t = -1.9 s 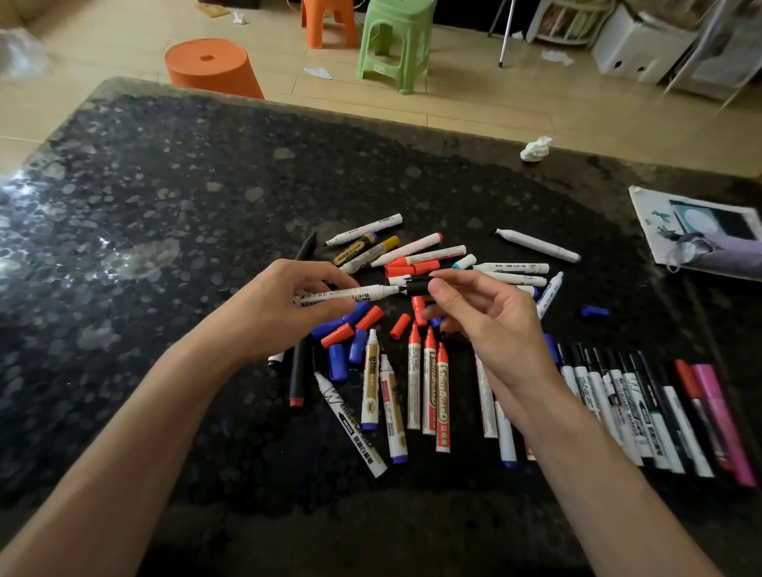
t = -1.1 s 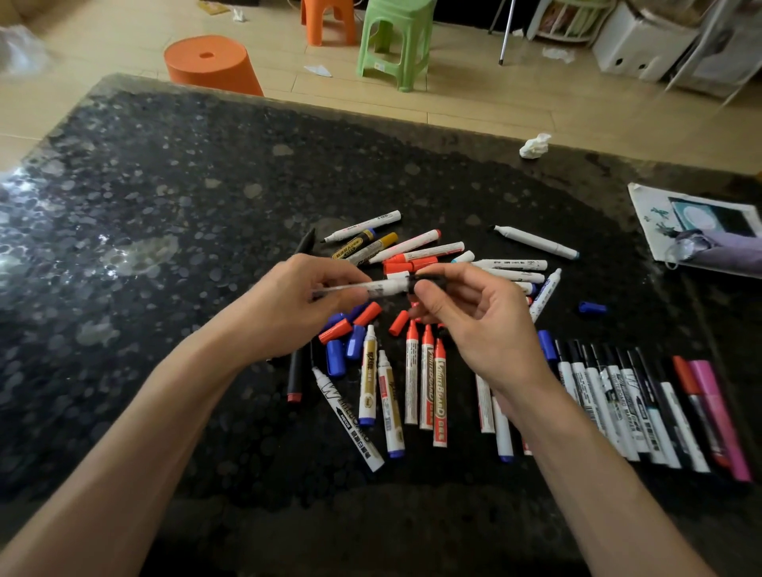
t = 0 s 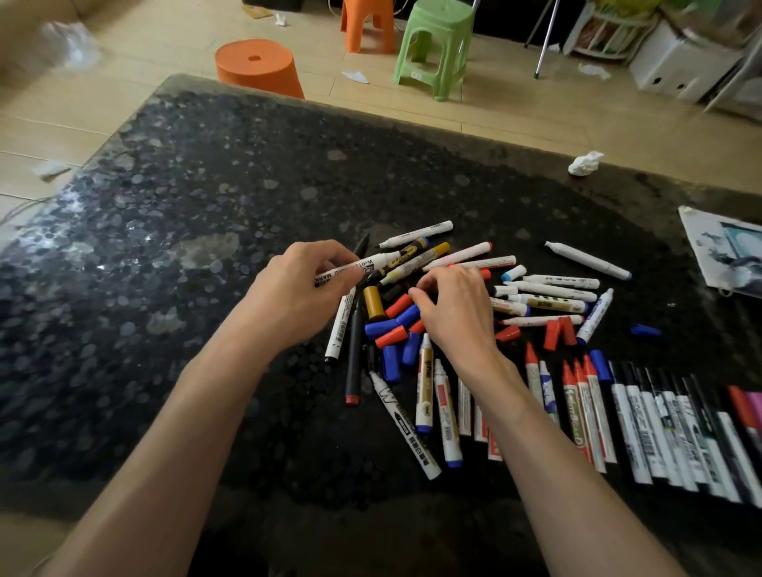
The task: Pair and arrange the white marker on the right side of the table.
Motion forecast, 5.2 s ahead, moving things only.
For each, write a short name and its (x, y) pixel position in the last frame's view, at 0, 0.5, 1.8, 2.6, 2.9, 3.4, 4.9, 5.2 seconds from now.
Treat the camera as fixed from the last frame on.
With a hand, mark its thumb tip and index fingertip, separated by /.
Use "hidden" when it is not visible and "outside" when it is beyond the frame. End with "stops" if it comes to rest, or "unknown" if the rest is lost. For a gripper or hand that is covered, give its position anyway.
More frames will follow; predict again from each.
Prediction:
white whiteboard marker: (357, 268) (408, 305) (496, 315) (405, 297) (369, 261) (356, 257) (456, 301) (458, 304)
black marker cap: hidden (482, 304) (516, 315) (510, 322) hidden hidden (460, 366) (460, 366)
left hand: (361, 262)/(364, 264) (405, 304)/(410, 300) (473, 313)/(486, 310) (377, 295)/(376, 320) (357, 258)/(354, 277) (353, 252)/(353, 269) (448, 303)/(456, 304) (449, 301)/(457, 305)
right hand: (415, 281)/(423, 280) (484, 310)/(472, 285) (521, 322)/(516, 301) (511, 328)/(505, 309) (465, 338)/(454, 315) (388, 284)/(409, 287) (498, 304)/(490, 283) (494, 306)/(486, 289)

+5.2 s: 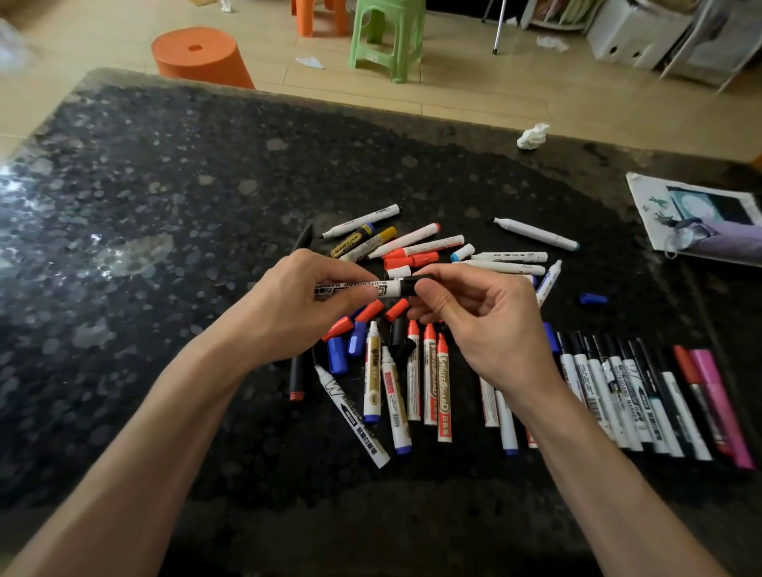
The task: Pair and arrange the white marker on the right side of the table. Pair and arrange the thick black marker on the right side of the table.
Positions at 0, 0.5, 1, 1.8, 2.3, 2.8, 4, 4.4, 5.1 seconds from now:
white whiteboard marker: (363, 289) (382, 290) (599, 351) (616, 409) (607, 410) hidden (573, 380) stops
black marker cap: (405, 351) (405, 351) (405, 351) (405, 351) (405, 351) (405, 351) hidden (405, 301) (430, 284)
black marker cap: (416, 285) (426, 281) (581, 278) (574, 347) (568, 349) hidden (560, 344) stops
white whiteboard marker: (286, 320) (286, 320) (286, 320) (286, 320) (286, 320) (286, 320) (283, 310) (281, 286) (331, 290)
left hand: (378, 287)/(389, 290) (391, 286)/(400, 297) (474, 313)/(483, 280) (465, 303)/(481, 292) (424, 284)/(445, 276) (336, 264)/(362, 256) (296, 322)/(272, 316) (271, 312)/(263, 314) (291, 285)/(322, 292)
right hand: (423, 288)/(414, 270) (433, 277)/(426, 267) (550, 291)/(544, 291) (556, 360)/(575, 365) (559, 362)/(567, 342) (477, 346)/(476, 329) (381, 322)/(368, 302) (415, 284)/(405, 285) (433, 297)/(422, 273)

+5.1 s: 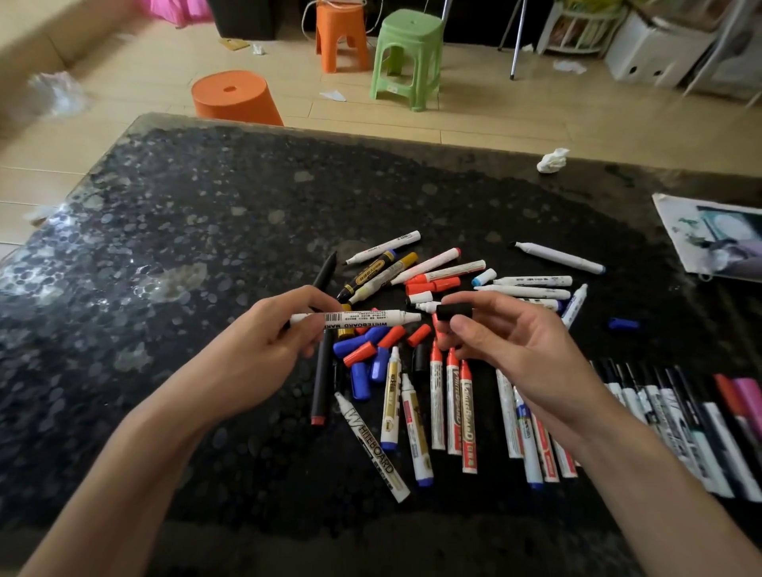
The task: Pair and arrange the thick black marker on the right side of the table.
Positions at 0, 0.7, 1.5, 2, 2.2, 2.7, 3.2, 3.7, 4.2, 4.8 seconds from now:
black marker cap: (454, 312) (456, 327) (485, 312) (601, 348) (595, 370) (582, 375) (579, 375) (576, 375) (572, 376) hidden
white whiteboard marker: (357, 319) (393, 329) (434, 324) (603, 408) (608, 433) (592, 433) (596, 465) (596, 465) (596, 465) hidden
thick black marker: (324, 274) (324, 274) (324, 274) (324, 274) (324, 274) (324, 274) (324, 274) (324, 274) (297, 282) (264, 253)
left hand: (318, 313)/(348, 320) (381, 324)/(392, 343) (418, 325)/(420, 353) (473, 340)/(476, 326) (478, 340)/(480, 327) (440, 325)/(451, 314) (342, 298)/(358, 289) (300, 306)/(288, 293) (274, 287)/(266, 293) (232, 272)/(241, 264)
right hand: (457, 325)/(446, 301) (450, 337)/(439, 317) (454, 321)/(450, 315) (587, 360)/(609, 355) (575, 385)/(601, 394) (571, 391)/(588, 395) (523, 382)/(542, 397) (502, 359)/(514, 362) (441, 310)/(442, 301) (367, 277)/(363, 270)

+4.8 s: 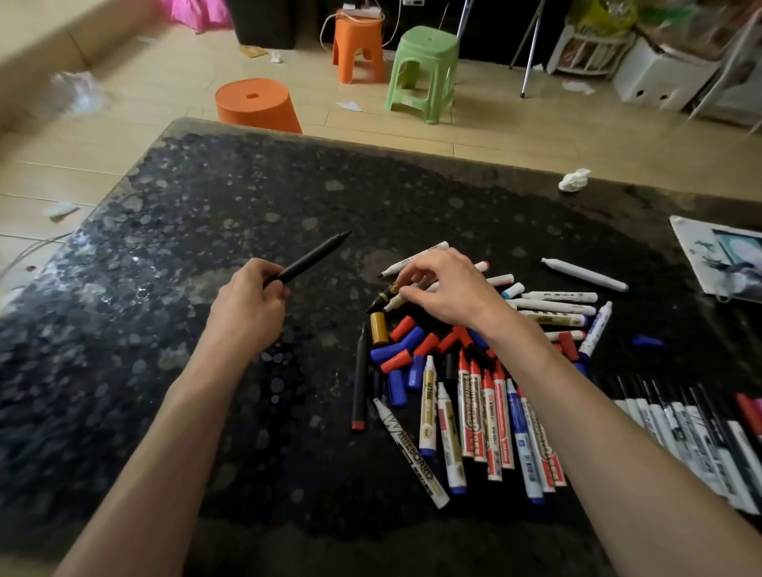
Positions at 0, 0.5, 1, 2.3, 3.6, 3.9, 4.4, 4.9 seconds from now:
thick black marker: (306, 261) (344, 275) (383, 288) (502, 413) (485, 414) (433, 394) (375, 386) (367, 401)
black marker cap with clip: hidden hidden hidden (534, 387) (533, 396) (526, 379) (490, 390) (491, 404)
left hand: (276, 278)/(283, 270) (306, 285)/(330, 283) (364, 289)/(363, 299) (451, 400)/(469, 397) (440, 391)/(461, 402) (383, 375)/(405, 380) (345, 386)/(364, 398) (362, 388)/(385, 384)
right hand: (403, 288)/(399, 280) (452, 301)/(447, 289) (471, 358)/(474, 342) (572, 393)/(566, 383) (531, 411)/(523, 389) (507, 386)/(499, 368) (472, 389)/(469, 371) (442, 373)/(456, 342)

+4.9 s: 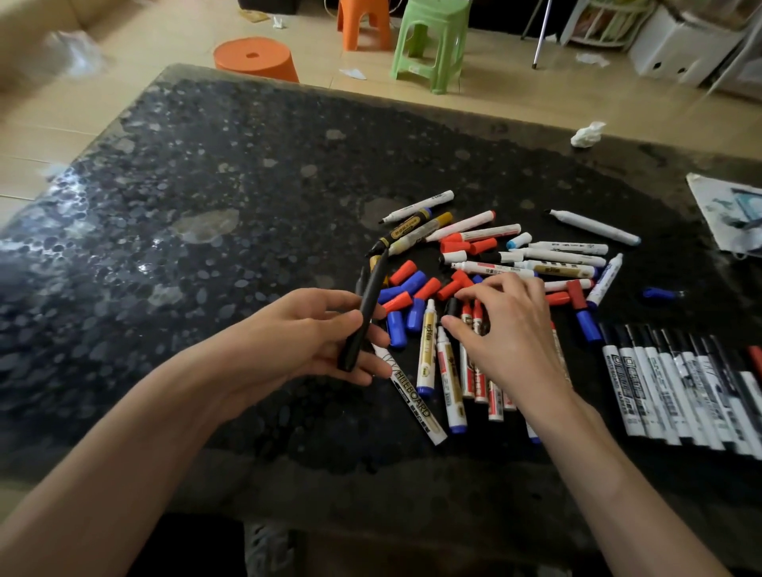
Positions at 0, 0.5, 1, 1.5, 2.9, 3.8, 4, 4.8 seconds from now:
black marker cap: (452, 310) (482, 305) (502, 303) (499, 313) (528, 311) (526, 292) (538, 287) (606, 338)
thick black marker: (363, 312) (426, 322) (473, 329) (483, 326) (498, 331) (491, 309) (499, 303) (650, 404)
left hand: (359, 315)/(383, 314) (380, 340)/(406, 330) (402, 340)/(432, 330) (413, 326)/(446, 332) (464, 334)/(479, 339) (458, 326)/(468, 302) (454, 326)/(461, 301) (542, 330)/(558, 309)
right hand: (443, 315)/(459, 286) (498, 306)/(495, 284) (516, 310)/(515, 292) (509, 322)/(497, 299) (513, 338)/(508, 305) (520, 314)/(511, 273) (530, 306)/(527, 272) (600, 342)/(609, 341)

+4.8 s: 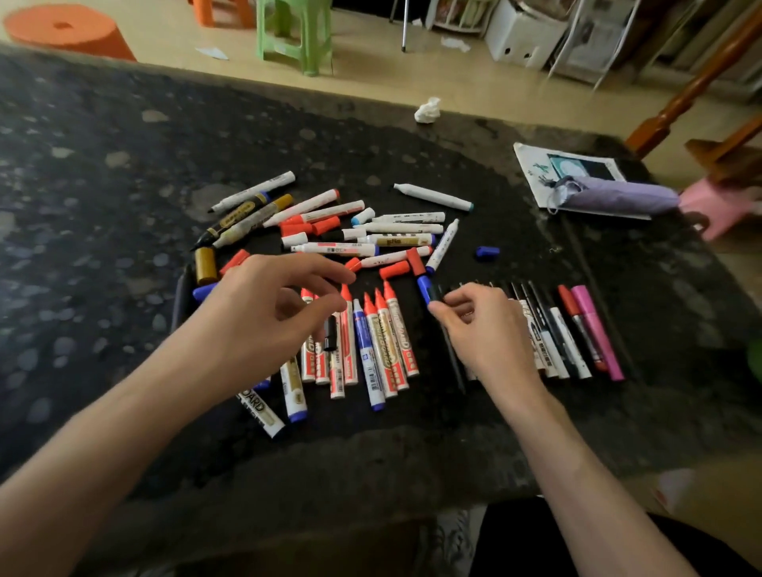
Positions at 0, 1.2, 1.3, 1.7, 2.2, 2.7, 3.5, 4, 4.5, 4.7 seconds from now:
thick black marker: (452, 351) (405, 339) stops
black marker cap with clip: (330, 333) (330, 333) (324, 313) (258, 314) (170, 327) (156, 331) (137, 335) (112, 327) (80, 317) (121, 309)
thick black marker with red end: (182, 297) (182, 297) (182, 297) (182, 297) (182, 297) (182, 297) (150, 315) (82, 304) (156, 296) (200, 294)
black marker cap: hidden hidden (196, 323) (196, 323) (196, 323) (196, 323) (196, 323) (185, 324) (275, 273) (307, 281)
left hand: (344, 300)/(358, 277) (212, 275)/(240, 267) (176, 277)/(208, 266) (153, 300)/(163, 293) (190, 326)/(193, 327) (148, 325)/(151, 324) (165, 326)/(126, 339) (97, 315)/(97, 342) (134, 309)/(147, 302) (174, 309)/(186, 300)
right hand: (431, 302)/(443, 300) (309, 349)/(318, 310) (304, 333)/(312, 296) (255, 325)/(251, 304) (229, 340)/(223, 315) (252, 323)/(240, 307) (239, 332)/(242, 317) (160, 321)/(198, 316) (267, 283)/(258, 260) (302, 292)/(287, 264)

